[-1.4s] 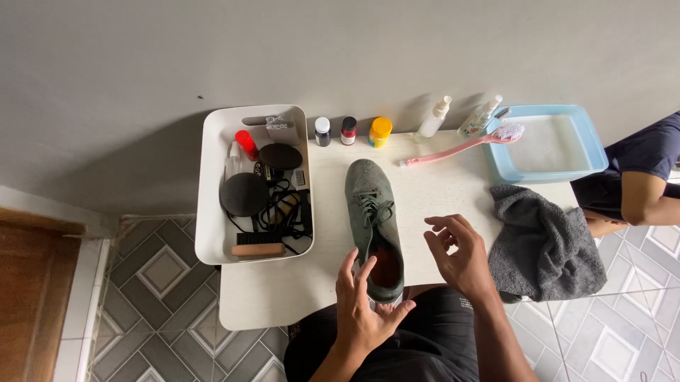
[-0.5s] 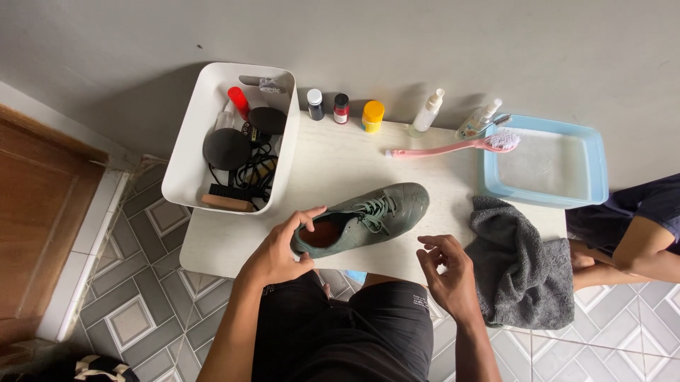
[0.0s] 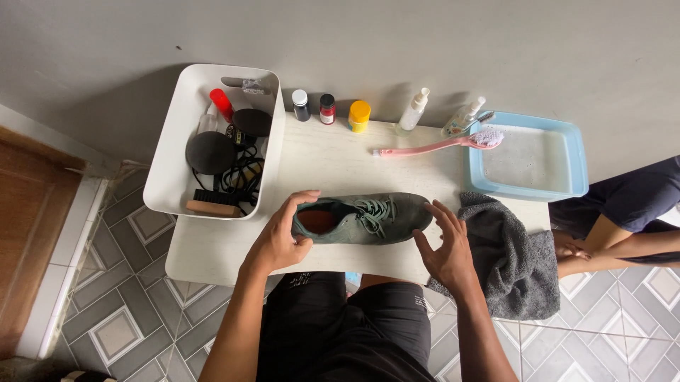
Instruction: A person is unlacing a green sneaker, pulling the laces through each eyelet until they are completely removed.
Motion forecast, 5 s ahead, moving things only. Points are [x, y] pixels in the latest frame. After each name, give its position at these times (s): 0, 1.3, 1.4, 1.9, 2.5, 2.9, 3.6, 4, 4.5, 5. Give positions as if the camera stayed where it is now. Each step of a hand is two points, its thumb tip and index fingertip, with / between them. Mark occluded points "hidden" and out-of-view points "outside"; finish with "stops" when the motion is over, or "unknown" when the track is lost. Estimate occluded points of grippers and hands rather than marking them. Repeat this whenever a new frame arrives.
green sneaker: [361, 219] [346, 224] [345, 222] [345, 224] [347, 218] [347, 218] [345, 223] [345, 221] [344, 232] [345, 230]
green shoelace: [373, 215] [348, 231] [348, 230] [350, 228] [349, 226] [350, 225] [353, 227] [348, 223] [349, 231] [344, 236]
left hand: [299, 239]/[317, 200] [310, 205]/[317, 200] [313, 206]/[322, 194] [338, 242]/[331, 208] [328, 228]/[327, 197] [331, 225]/[333, 195] [345, 230]/[338, 231] [328, 225]/[330, 230] [335, 249]/[334, 253] [342, 257]/[336, 258]
right hand: [416, 233]/[426, 204] [371, 294]/[386, 264] [370, 294]/[386, 263] [365, 275]/[375, 247] [352, 272]/[362, 237] [352, 268]/[363, 234] [360, 243]/[368, 221] [352, 238]/[354, 218] [351, 236]/[353, 221] [348, 234]/[357, 225]

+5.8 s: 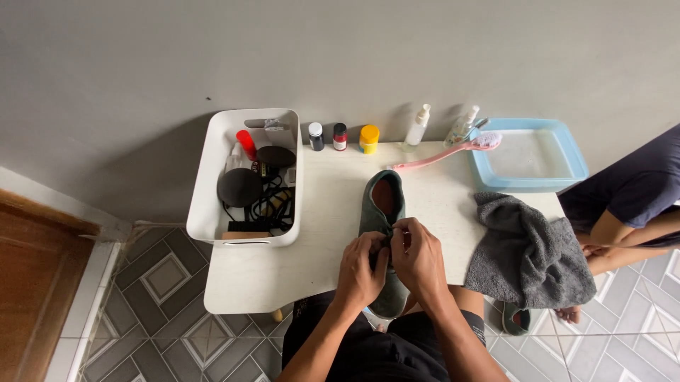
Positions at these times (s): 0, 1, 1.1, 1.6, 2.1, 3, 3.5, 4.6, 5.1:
green shoelace: [387, 238] [397, 230] [401, 229] [401, 233] [387, 242] [388, 240] [387, 238] [388, 235] [386, 241]
left hand: [387, 247]/[387, 239] [393, 242]/[393, 232] [393, 243]/[391, 233] [388, 236]/[387, 232] [369, 229]/[381, 239] [384, 240]/[389, 231] [375, 235]/[375, 233] [341, 233]/[345, 257] [358, 235]/[370, 235]
right hand: [399, 233]/[395, 229] [455, 202]/[460, 215] [489, 200]/[504, 209] [481, 206]/[484, 203] [416, 242]/[411, 230] [395, 238]/[394, 232] [404, 234]/[403, 232] [409, 234]/[409, 233] [405, 239]/[406, 228]

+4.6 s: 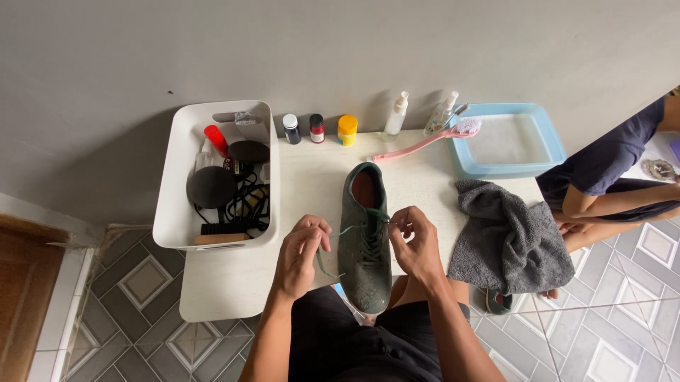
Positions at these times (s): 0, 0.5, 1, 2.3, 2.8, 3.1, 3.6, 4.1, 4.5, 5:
green sneaker: [364, 237] [364, 237] [362, 236] [367, 217] [363, 216] [365, 217] [364, 222] [365, 220] stops
green shoelace: [369, 230] [367, 236] [381, 229] [379, 207] [370, 204] [373, 206] [381, 205] [373, 205] stops
left hand: [320, 231]/[325, 255] [339, 232]/[351, 231] [349, 210]/[360, 205] [348, 222]/[348, 212] [356, 218]/[362, 210] [352, 224]/[361, 210] [352, 223]/[358, 212] stops
right hand: [391, 227]/[391, 226] [388, 233]/[388, 221] [434, 213]/[432, 213] [408, 230]/[407, 219] [361, 229]/[370, 220] [369, 226]/[372, 224] [402, 185]/[412, 161] [366, 227]/[363, 220] [369, 236]/[373, 235] [362, 223]/[365, 220]

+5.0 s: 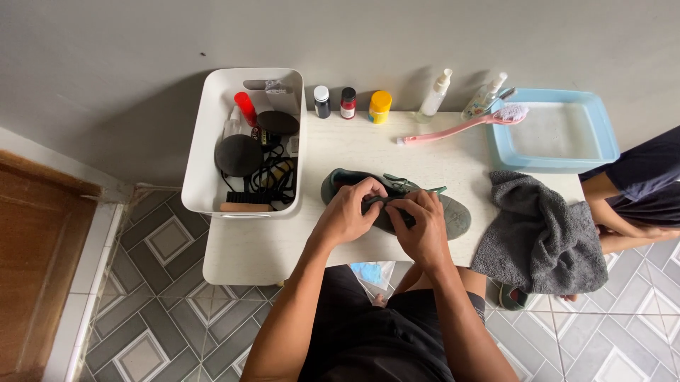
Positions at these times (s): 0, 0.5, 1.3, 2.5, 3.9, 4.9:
green shoelace: [404, 190] [427, 192] hidden [409, 188] [398, 193] [405, 205]
left hand: [378, 205]/[381, 198] [408, 184]/[389, 119] [374, 126]/[341, 129] [390, 198]/[387, 186] [376, 206]/[381, 194] [377, 211]/[380, 201]
right hand: [388, 208]/[391, 206] [392, 214]/[391, 204] [390, 211]/[396, 200] [385, 211]/[393, 209] [387, 232]/[391, 239] [416, 361]/[395, 337]

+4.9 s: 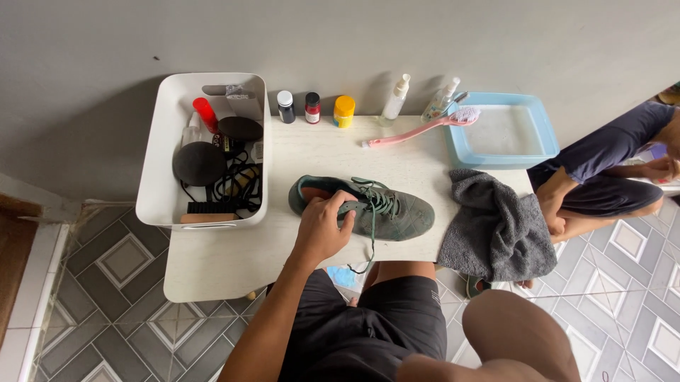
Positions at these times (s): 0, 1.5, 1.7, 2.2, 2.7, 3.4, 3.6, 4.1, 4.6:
green shoelace: [377, 207] [372, 213] [367, 217] [368, 205] [370, 205] [373, 205] [372, 203] [371, 202] [383, 200]
left hand: [351, 214]/[354, 204] [349, 212]/[349, 183] [348, 212]/[352, 180] stops
right hand: [397, 355]/[376, 335] [375, 291]/[365, 291] [386, 214]/[366, 206] [381, 177]/[380, 181] [375, 177]/[371, 176] [379, 177]/[366, 156] [371, 177]/[367, 177] [374, 175]/[373, 174] [408, 172]/[410, 151]

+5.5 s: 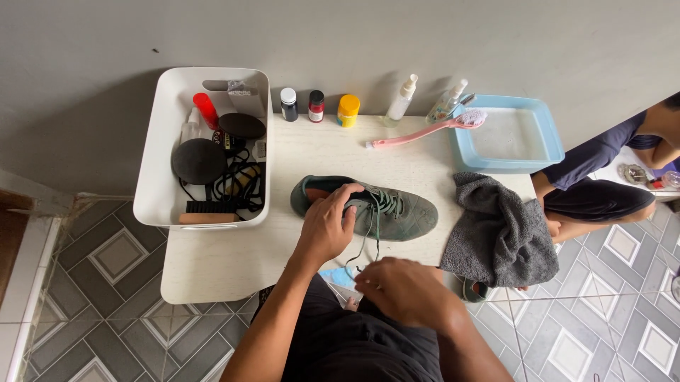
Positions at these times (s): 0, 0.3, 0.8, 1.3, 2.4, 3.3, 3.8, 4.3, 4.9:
green shoelace: [380, 211] [379, 223] [378, 212] [377, 208] [384, 207] [407, 186] [401, 191] [407, 182] [399, 194]
right hand: [363, 289]/[364, 288] [380, 188]/[375, 179] [381, 187]/[372, 172] [380, 186]/[375, 183] [384, 186]/[370, 170] [374, 225]/[381, 222] [425, 174]/[444, 147] [380, 225]/[377, 226] [382, 250]/[381, 251]

